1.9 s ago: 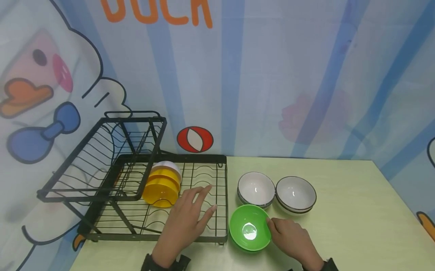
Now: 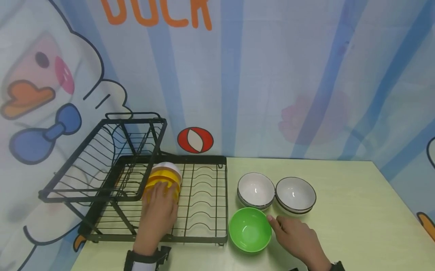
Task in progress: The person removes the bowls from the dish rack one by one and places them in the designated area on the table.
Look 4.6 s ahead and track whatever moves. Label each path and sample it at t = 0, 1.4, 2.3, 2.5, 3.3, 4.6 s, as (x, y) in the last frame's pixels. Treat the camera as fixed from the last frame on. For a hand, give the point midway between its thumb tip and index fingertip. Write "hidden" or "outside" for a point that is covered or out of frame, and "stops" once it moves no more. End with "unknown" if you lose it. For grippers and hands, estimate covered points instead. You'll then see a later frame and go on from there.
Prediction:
yellow plastic bowl: (161, 189) hidden (167, 199) (166, 198) (165, 196) (194, 200)

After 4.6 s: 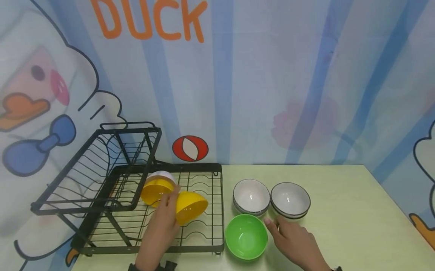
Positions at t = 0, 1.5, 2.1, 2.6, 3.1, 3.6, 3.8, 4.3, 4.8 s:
yellow plastic bowl: (189, 207) (221, 222) (231, 226) (239, 233) (241, 235) (245, 235) (247, 234) (268, 225) (286, 224)
left hand: (181, 198) (209, 205) (219, 210) (226, 216) (229, 217) (233, 214) (235, 215) (231, 214) (227, 213)
right hand: (264, 219) (248, 228) (245, 229) (244, 225) (247, 222) (254, 216) (258, 220) (277, 214) (293, 214)

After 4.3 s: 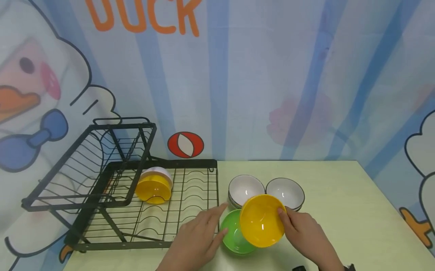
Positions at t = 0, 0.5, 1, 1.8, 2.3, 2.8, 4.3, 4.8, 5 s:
yellow plastic bowl: (262, 221) (281, 219) (287, 222) (288, 226) (287, 233) (287, 233) (285, 235) stops
left hand: (227, 210) (222, 209) (222, 208) (221, 207) stops
right hand: (272, 210) (287, 209) (291, 210) (291, 212) (289, 217) (290, 219) (288, 221) stops

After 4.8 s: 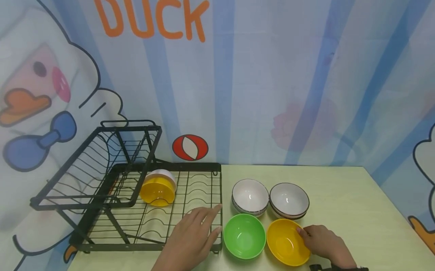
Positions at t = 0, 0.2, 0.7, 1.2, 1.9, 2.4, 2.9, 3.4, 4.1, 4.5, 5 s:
left hand: (221, 209) (221, 210) (220, 210) (209, 206) (183, 197) (177, 195) (175, 195) (172, 194) stops
right hand: (293, 228) (293, 229) (293, 230) (291, 227) (298, 226) (297, 228) (298, 229) (297, 229) (298, 230) (302, 227) (301, 227)

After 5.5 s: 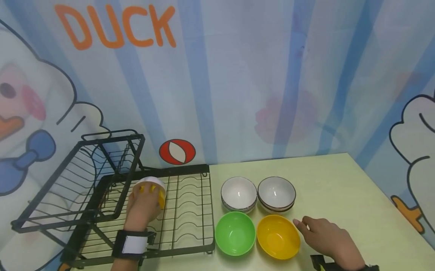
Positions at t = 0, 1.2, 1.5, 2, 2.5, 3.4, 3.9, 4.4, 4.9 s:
yellow plastic bowl: (149, 196) (151, 198) (152, 198) (153, 199) (159, 198) (185, 199) (197, 203) (209, 205) (219, 210)
left hand: (163, 193) (160, 195) (157, 197) (158, 197) (163, 196) (187, 196) (198, 198) (207, 201) (216, 207)
right hand: (291, 218) (288, 219) (288, 220) (288, 220) (287, 220) (283, 215) (274, 207) (265, 207) (255, 206)

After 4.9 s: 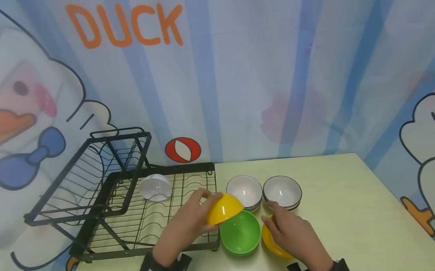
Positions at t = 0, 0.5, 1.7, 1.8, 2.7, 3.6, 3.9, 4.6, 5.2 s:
yellow plastic bowl: (224, 209) (233, 214) (243, 218) (242, 218) (248, 220) (266, 222) (269, 222) (274, 225) (279, 226)
left hand: (221, 205) (228, 211) (236, 215) (236, 215) (241, 213) (241, 212) (241, 215) (241, 218) (241, 219)
right hand: (260, 205) (253, 206) (253, 211) (253, 211) (259, 207) (275, 205) (277, 206) (280, 209) (285, 213)

